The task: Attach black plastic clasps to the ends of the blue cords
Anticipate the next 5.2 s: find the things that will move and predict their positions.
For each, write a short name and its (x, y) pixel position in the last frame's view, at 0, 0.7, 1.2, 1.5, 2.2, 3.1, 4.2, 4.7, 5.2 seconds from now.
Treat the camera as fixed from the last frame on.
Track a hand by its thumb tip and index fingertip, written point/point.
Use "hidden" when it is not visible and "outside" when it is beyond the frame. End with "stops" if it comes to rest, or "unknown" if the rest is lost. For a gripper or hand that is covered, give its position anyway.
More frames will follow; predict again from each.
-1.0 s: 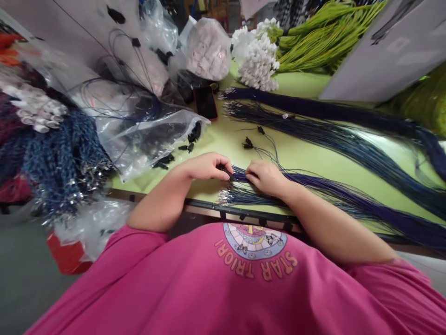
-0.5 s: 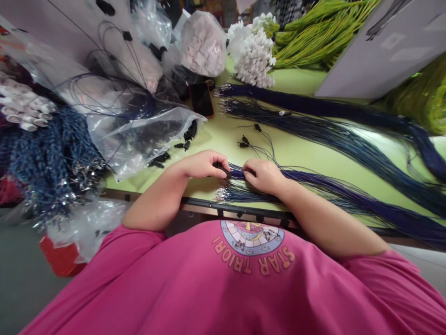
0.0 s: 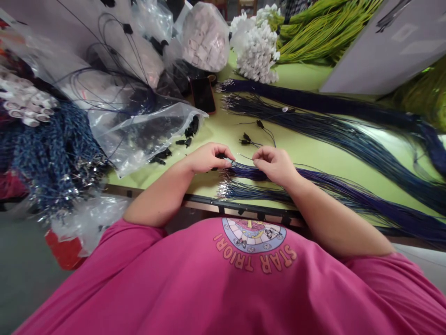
handful of black plastic clasps: (220, 156) (217, 167) (217, 167) (224, 158) (212, 160) (217, 168) stops
black plastic clasp: (229, 160) (235, 158) (235, 158) (238, 162) (249, 141) stops
black plastic clasp: hidden hidden hidden hidden (222, 145) (234, 159) (226, 160) (234, 155) (235, 155)
dark blue cord: (248, 158) (247, 160) (248, 159) (244, 164) (264, 149) hidden hidden hidden hidden
teal blue cord: hidden hidden hidden hidden hidden (236, 175) (243, 165) (245, 162) (245, 160)
left hand: (232, 167)/(232, 162) (235, 163)/(234, 157) (235, 161)/(234, 156) (238, 167)/(237, 162) (227, 150)/(228, 142) (234, 163)/(237, 157) (235, 156)/(229, 153) (233, 158)/(236, 153) (234, 161)/(234, 154)
right hand: (254, 161)/(252, 163) (253, 160)/(250, 164) (255, 160)/(251, 164) (247, 165)/(244, 168) (266, 147)/(272, 149) (240, 178)/(236, 179) (249, 167)/(242, 167) stops

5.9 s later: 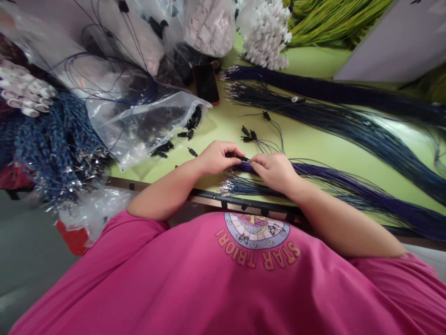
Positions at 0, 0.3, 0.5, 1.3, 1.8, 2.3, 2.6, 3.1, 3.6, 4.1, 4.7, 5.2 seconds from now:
handful of black plastic clasps: (229, 154) (230, 154) (230, 155) (223, 153) (222, 152) (221, 164) (220, 163) (228, 152) (223, 157) (208, 139) (216, 154) (218, 160)
black plastic clasp: (242, 159) (243, 160) (243, 160) (233, 159) (232, 158) (239, 155) (239, 153) (241, 157) (241, 148) (258, 131) stops
teal blue cord: (249, 161) (248, 163) (248, 163) hidden hidden (251, 160) (250, 159) (250, 161) (253, 153) (272, 138) hidden hidden
dark blue cord: hidden hidden hidden (250, 163) (250, 154) (252, 153) (251, 155) (250, 159) (253, 151) (272, 137) hidden hidden
left hand: (242, 163)/(243, 158) (242, 164)/(243, 160) (242, 164)/(243, 160) (233, 164)/(235, 160) (233, 164)/(235, 159) (240, 161)/(238, 154) (239, 159)/(238, 152) (242, 161)/(241, 155) (239, 147)/(238, 144) (215, 128)/(213, 126) (237, 141)/(232, 143) (238, 154)/(243, 147)
right hand: (252, 162)/(250, 169) (249, 164)/(248, 170) (248, 164)/(248, 170) (254, 164)/(251, 167) (261, 158)/(257, 160) (256, 157)/(254, 161) (256, 157)/(253, 163) (255, 161)/(254, 169) (256, 157)/(259, 163) (273, 142)/(277, 146) (246, 178)/(249, 182) (245, 177)/(240, 179)

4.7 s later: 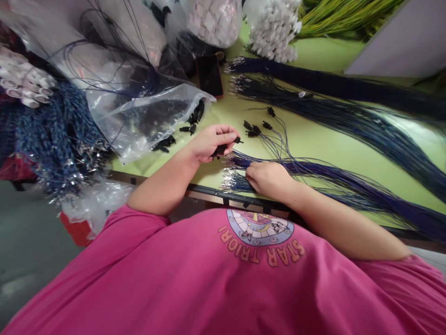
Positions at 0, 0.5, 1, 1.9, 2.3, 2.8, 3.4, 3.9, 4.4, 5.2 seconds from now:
handful of black plastic clasps: (220, 150) (221, 156) (222, 158) (223, 158) (231, 149) (225, 147) (228, 149) (224, 159) (223, 158) (218, 148)
black plastic clasp: (238, 140) (241, 145) (241, 151) (244, 149) (246, 157) (238, 154) (240, 153) (244, 151) (243, 149) (260, 130)
teal blue cord: hidden (242, 173) (251, 158) (254, 154) (252, 159) hidden hidden (254, 157) (255, 156) (267, 141)
dark blue cord: hidden hidden hidden hidden hidden hidden (263, 141) (254, 152) (255, 153) (268, 139)
left hand: (241, 137)/(237, 138) (242, 150)/(247, 144) (243, 154)/(241, 147) (243, 153)/(247, 148) (245, 158)/(248, 154) (237, 158)/(241, 155) (239, 158)/(243, 154) (243, 154)/(245, 150) (242, 152)/(245, 148) (233, 139)/(236, 133)
right hand: (249, 176)/(252, 179) (249, 175)/(243, 176) (258, 159)/(253, 165) (261, 157)/(253, 159) (254, 160)/(252, 166) (257, 155)/(251, 154) (267, 150)/(262, 150) (262, 154)/(257, 154) (263, 153)/(262, 162) (267, 147)/(269, 158)

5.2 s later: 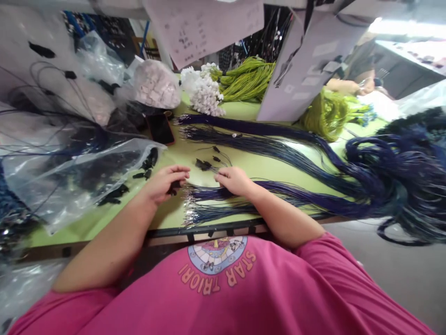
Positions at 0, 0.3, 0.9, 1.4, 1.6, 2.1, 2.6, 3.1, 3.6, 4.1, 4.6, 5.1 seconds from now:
handful of black plastic clasps: (174, 187) (163, 176) (166, 180) (170, 179) (171, 182) (174, 186) (188, 186) (185, 189) (183, 192) (185, 182) (188, 186) (188, 186)
black plastic clasp: (207, 166) (221, 156) (213, 153) (213, 153) (213, 153) (213, 153) hidden hidden hidden hidden hidden hidden
black plastic clasp: hidden hidden hidden (177, 167) (183, 168) (188, 175) (200, 190) (197, 188) (198, 181) (201, 181) (203, 188) (203, 189)
teal blue cord: (215, 172) (233, 165) hidden hidden hidden hidden hidden hidden hidden hidden hidden hidden
dark blue cord: (215, 171) (233, 164) hidden hidden hidden hidden hidden hidden hidden hidden hidden hidden
teal blue cord: hidden hidden hidden hidden hidden (202, 204) (205, 195) (207, 189) (208, 184) (210, 184) (210, 189) (208, 190)
left hand: (186, 176)/(188, 171) (172, 168)/(172, 162) (175, 172)/(176, 161) (180, 162)/(179, 166) (183, 169)/(185, 165) (188, 173)/(189, 171) (200, 190)/(205, 183) (200, 189)/(199, 185) (197, 183)/(200, 177) (199, 184)/(201, 178) (202, 190)/(204, 186) (202, 191)/(205, 188)
right hand: (215, 177)/(220, 185) (233, 155)/(232, 157) (229, 169)/(229, 159) (213, 213)/(213, 215) (210, 213)/(213, 214) (211, 209)/(203, 207) (207, 196)/(206, 201) (208, 190)/(209, 196) (212, 183)/(212, 190) (213, 185)/(212, 189) (210, 189)/(211, 194) (208, 191)/(209, 196)

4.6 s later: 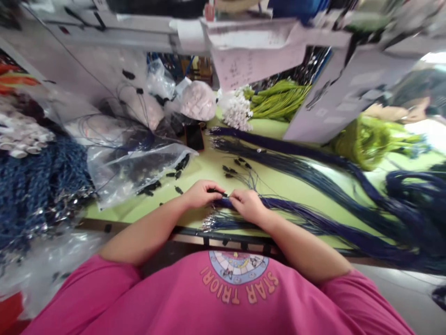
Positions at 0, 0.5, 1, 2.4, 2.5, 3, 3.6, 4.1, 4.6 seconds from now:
handful of black plastic clasps: (211, 191) (211, 191) (205, 189) (208, 188) (207, 187) (205, 196) (211, 188) (208, 185) (208, 182)
black plastic clasp: (224, 195) (224, 196) (216, 196) (217, 194) (217, 192) (220, 191) (223, 193) (220, 187) (230, 174)
teal blue cord: (230, 197) (228, 198) hidden hidden hidden (228, 196) (228, 196) (228, 192) (246, 184)
dark blue cord: hidden hidden hidden (234, 194) (235, 187) (228, 194) (228, 194) (228, 190) (246, 182)
left hand: (223, 197)/(225, 194) (223, 198)/(225, 196) (216, 197)/(218, 195) (217, 198)/(220, 193) (217, 196)/(220, 192) (221, 194)/(221, 190) (222, 195)/(223, 190) (220, 191)/(221, 187) (212, 190)/(219, 181)
right hand: (231, 198)/(230, 202) (229, 199)/(228, 204) (233, 201)/(230, 201) (237, 195)/(236, 199) (238, 190)/(237, 194) (231, 194)/(229, 198) (232, 196)/(231, 200) (230, 198)/(229, 198) (248, 178)/(249, 170)

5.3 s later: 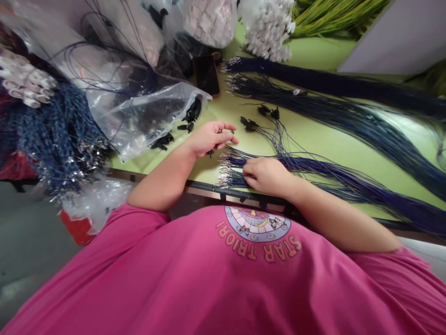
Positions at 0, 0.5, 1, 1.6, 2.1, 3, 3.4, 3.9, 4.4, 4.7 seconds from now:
handful of black plastic clasps: (215, 147) (218, 142) (214, 154) (216, 157) (219, 158) (221, 149) (224, 143) (218, 158) stops
black plastic clasp: (229, 132) (232, 134) (238, 142) (240, 143) (240, 146) (232, 158) (238, 148) (242, 146) stops
teal blue cord: hidden (239, 172) (248, 162) (256, 140) (250, 150) (244, 161) (249, 155) (252, 153) stops
dark blue cord: hidden hidden hidden hidden hidden (247, 151) (255, 144) (254, 146) (254, 149) (256, 150)
left hand: (234, 135)/(236, 131) (230, 132)/(240, 131) (235, 145)/(238, 142) (237, 145)/(242, 142) (241, 149)/(243, 145) (230, 160)/(235, 157) (238, 151)/(240, 147) (239, 147)/(243, 145) stops
right hand: (248, 175)/(248, 180) (242, 175)/(241, 178) (254, 165)/(250, 168) (257, 151)/(258, 159) (255, 152)/(253, 159) (253, 155)/(251, 158) (260, 146)/(258, 148) (259, 148)/(258, 152) (258, 148)/(258, 155) (262, 151)/(258, 158)

